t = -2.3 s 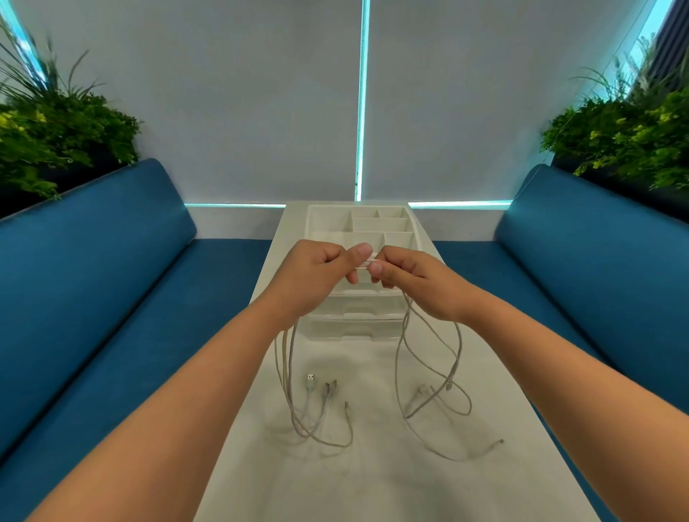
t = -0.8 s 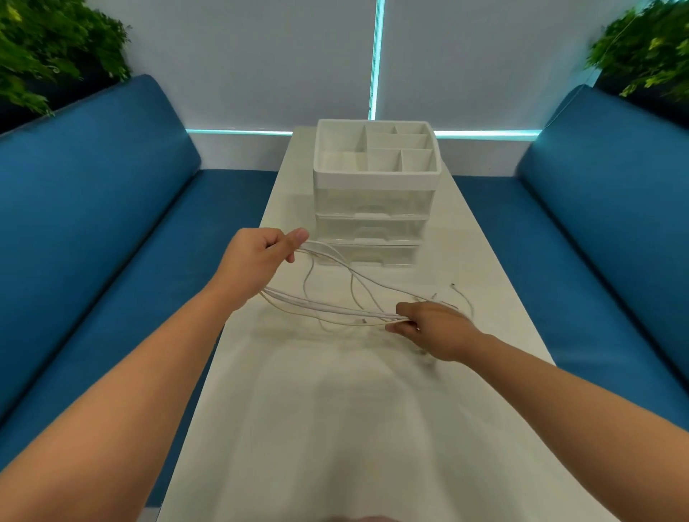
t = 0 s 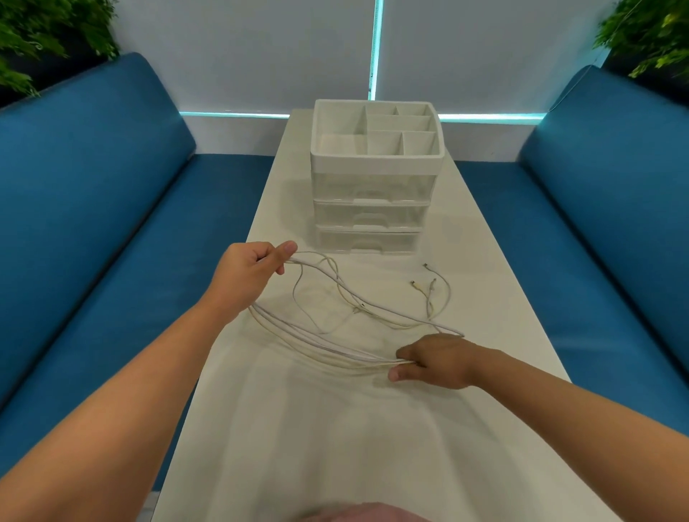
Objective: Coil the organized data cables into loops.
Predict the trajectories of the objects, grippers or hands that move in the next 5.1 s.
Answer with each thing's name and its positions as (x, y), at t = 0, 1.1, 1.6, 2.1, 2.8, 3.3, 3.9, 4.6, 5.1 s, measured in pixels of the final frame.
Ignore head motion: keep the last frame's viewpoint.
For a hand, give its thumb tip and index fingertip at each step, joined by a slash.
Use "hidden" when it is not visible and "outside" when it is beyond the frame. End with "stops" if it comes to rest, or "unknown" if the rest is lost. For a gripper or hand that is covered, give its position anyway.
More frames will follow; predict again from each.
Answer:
bundle of white data cables: (312, 336) (313, 282) (311, 276) (316, 277) (325, 268) (324, 262) (332, 272) stops
left hand: (291, 239)/(278, 273) (295, 259)/(287, 293) (304, 255)/(296, 290) (304, 258)/(297, 294) (306, 259)/(311, 277) (305, 262)/(311, 276) (314, 264)/(319, 283) (316, 270)/(323, 273) (319, 272)/(327, 276)
right hand: (390, 376)/(416, 373) (386, 376)/(376, 334) (296, 298)/(293, 252) (313, 290)/(336, 291) (335, 278)/(346, 288) (346, 247)/(350, 270) (344, 270)/(353, 289) (352, 275)/(347, 276) (347, 271)/(344, 286)

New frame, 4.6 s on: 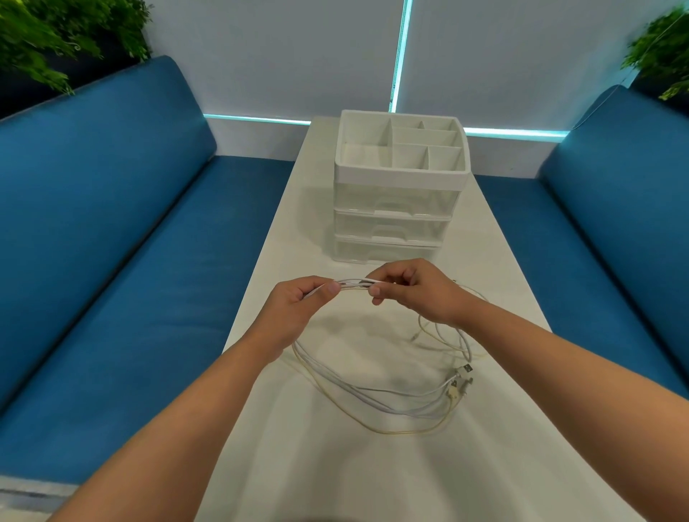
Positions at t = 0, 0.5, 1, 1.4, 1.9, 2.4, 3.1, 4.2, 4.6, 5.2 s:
bundle of white data cables: (352, 283) (352, 288) (352, 288) (356, 295) (358, 292) (361, 294) (368, 299) (371, 296) (375, 288) (366, 290)
left hand: (336, 282)/(343, 285) (339, 284)/(347, 288) (339, 280)/(346, 286) (340, 289)/(347, 293) (338, 284)/(343, 295) (339, 282)/(345, 298) (346, 281)/(328, 314) (341, 278)/(334, 305) (356, 287)/(342, 305) (340, 277)/(335, 299)
right hand: (372, 288)/(366, 289) (367, 284)/(363, 299) (360, 289)/(380, 299) (380, 306)/(391, 310) (386, 297)/(399, 302) (389, 294)/(398, 303) (402, 296)/(425, 305) (406, 299)/(434, 314) (412, 276)/(409, 284) (399, 292)/(416, 311)

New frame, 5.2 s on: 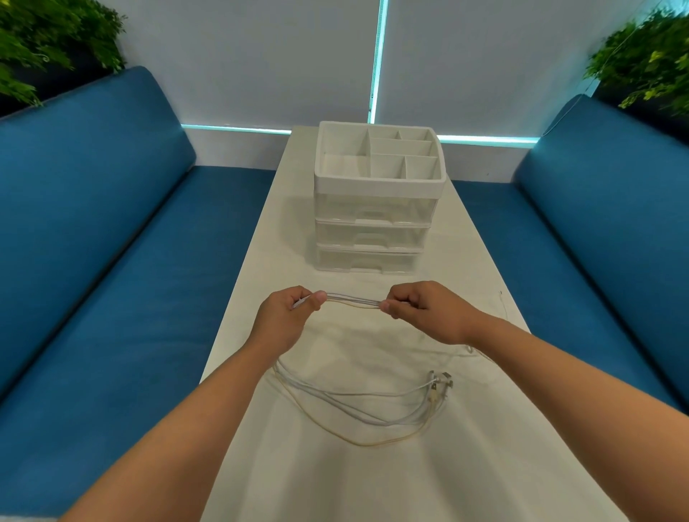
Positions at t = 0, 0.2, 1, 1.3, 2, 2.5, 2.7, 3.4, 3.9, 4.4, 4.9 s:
bundle of white data cables: (349, 299) (357, 303) (348, 304) (356, 297) (352, 296) (331, 392) (337, 394) (329, 397) stops
left hand: (323, 288)/(318, 309) (330, 292)/(329, 309) (323, 298)/(324, 315) (324, 292)/(326, 309) (314, 284)/(320, 302) (401, 262)/(391, 287) (392, 265)/(357, 299) (375, 265)/(336, 292) (369, 269)/(327, 292) (361, 263)/(325, 289) (352, 257)/(334, 291)
right hand: (381, 300)/(398, 319) (400, 310)/(401, 323) (372, 303)/(411, 315) (396, 293)/(401, 305) (402, 291)/(415, 310) (389, 292)/(386, 301) (401, 299)/(422, 314) (406, 306)/(430, 311) (412, 296)/(419, 312) (414, 303)/(438, 320) (432, 281)/(437, 295)

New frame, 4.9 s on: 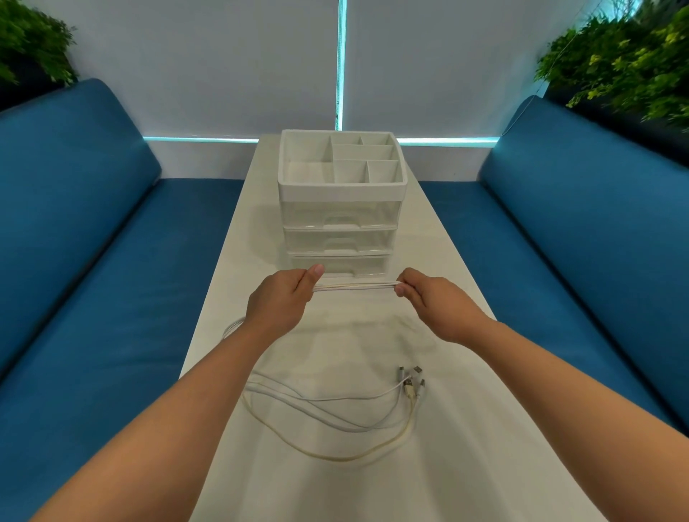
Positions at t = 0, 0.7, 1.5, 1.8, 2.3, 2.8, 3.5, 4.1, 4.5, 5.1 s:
left hand: (319, 263)/(303, 299) (314, 258)/(291, 293) (307, 261)/(282, 293) (298, 248)/(304, 272) (370, 235)/(364, 271) (350, 246)/(318, 283) (345, 262)/(343, 276) (344, 259)/(343, 272) (337, 246)/(338, 262) (333, 238)/(334, 254)
right hand: (398, 282)/(404, 295) (392, 287)/(383, 289) (387, 289)/(392, 299) (381, 276)/(387, 285) (361, 271)/(358, 272) (388, 272)/(387, 291) (405, 279)/(413, 293) (432, 296)/(434, 312) (436, 286)/(432, 304) (437, 271)/(437, 289)

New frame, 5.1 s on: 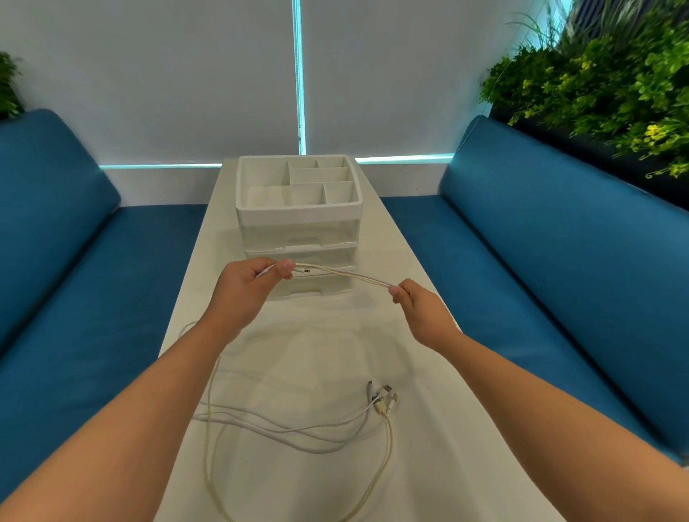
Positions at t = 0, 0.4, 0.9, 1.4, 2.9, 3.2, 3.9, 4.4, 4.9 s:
bundle of white data cables: (264, 428) (255, 426) (257, 426) (248, 419) (252, 342) (263, 345) (289, 316) (297, 311) (302, 310)
left hand: (290, 260)/(292, 276) (286, 260)/(288, 278) (324, 267)/(320, 286) (328, 261)/(315, 273) (265, 227)/(279, 237) (288, 241)/(300, 254) (312, 252)/(319, 286) (311, 243)/(291, 273) (300, 236)/(304, 282)
right hand: (394, 285)/(397, 301) (392, 288)/(397, 309) (342, 269)/(324, 261) (311, 242)/(344, 275) (353, 288)/(355, 286) (328, 296)/(326, 300) (310, 273)/(314, 264) (320, 244)/(312, 227) (307, 231)/(310, 239)

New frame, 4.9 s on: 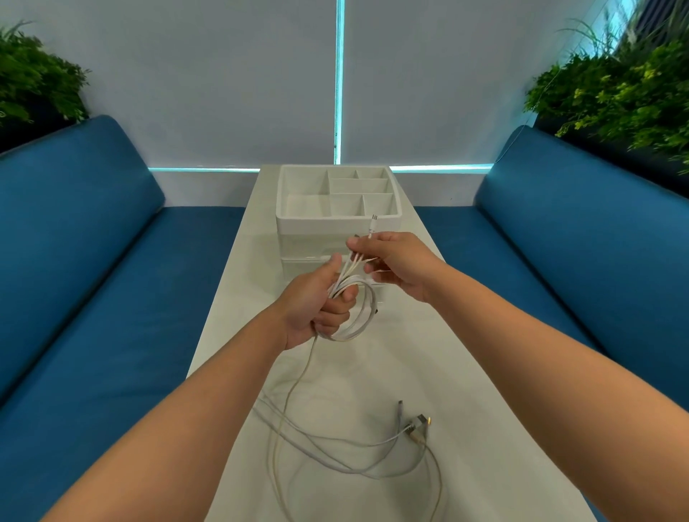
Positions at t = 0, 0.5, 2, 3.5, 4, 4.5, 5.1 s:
bundle of white data cables: (339, 325) (333, 300) (365, 318) (317, 301) (306, 305) (337, 313) (300, 294)
left hand: (340, 250)/(344, 297) (342, 218)/(337, 248) (328, 272)/(342, 295) (304, 248)/(332, 268) (293, 253)/(321, 273) (332, 293)/(347, 321) (293, 282)/(325, 275)
right hand: (348, 245)/(350, 252) (349, 296)/(316, 289) (325, 259)/(319, 270) (325, 320)/(364, 324) (356, 351)/(364, 354) (352, 297)/(367, 310) (306, 297)/(298, 296)

